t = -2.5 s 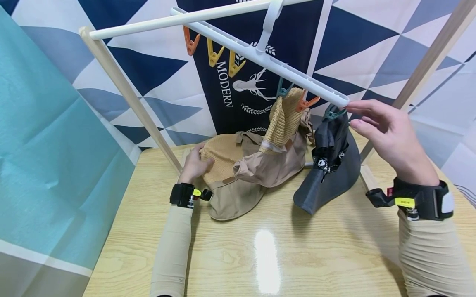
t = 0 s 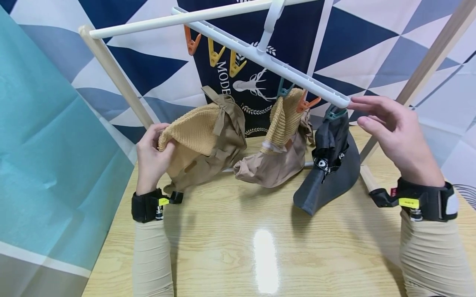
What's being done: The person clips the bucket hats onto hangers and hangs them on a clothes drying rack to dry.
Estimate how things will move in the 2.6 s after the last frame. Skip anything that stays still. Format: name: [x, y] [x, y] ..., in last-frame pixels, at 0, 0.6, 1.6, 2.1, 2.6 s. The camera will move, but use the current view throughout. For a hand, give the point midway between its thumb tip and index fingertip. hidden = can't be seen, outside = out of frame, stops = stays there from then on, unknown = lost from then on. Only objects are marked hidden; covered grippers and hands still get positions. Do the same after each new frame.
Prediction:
right hand: [364, 109] [380, 97] [305, 125] [264, 135] [244, 134]

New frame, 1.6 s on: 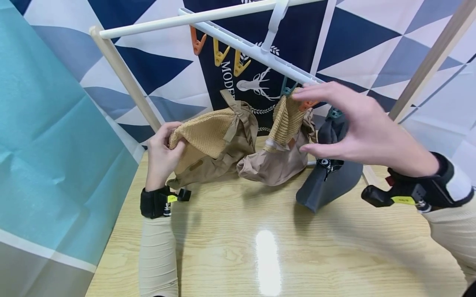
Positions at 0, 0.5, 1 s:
right hand: [308, 123] [267, 133] [248, 132]

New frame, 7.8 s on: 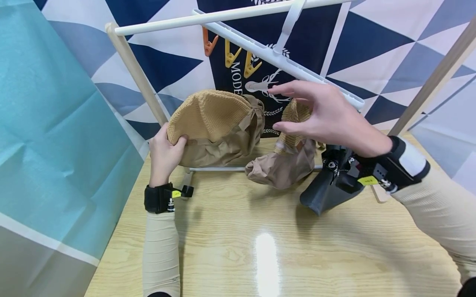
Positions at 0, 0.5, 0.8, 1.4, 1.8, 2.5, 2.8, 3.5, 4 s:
pale blue hanger with colored clips: [277, 59] [277, 59] [277, 59] [277, 59] [277, 59] [275, 59] [276, 58] [275, 56] [263, 56]

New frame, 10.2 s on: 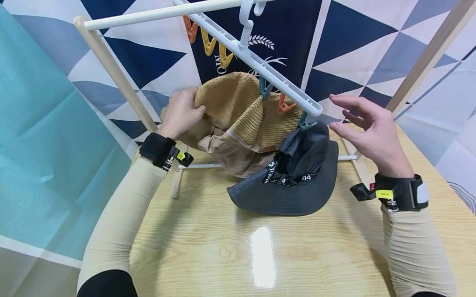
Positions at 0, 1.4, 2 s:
right hand: [340, 111] [346, 85] [335, 65]

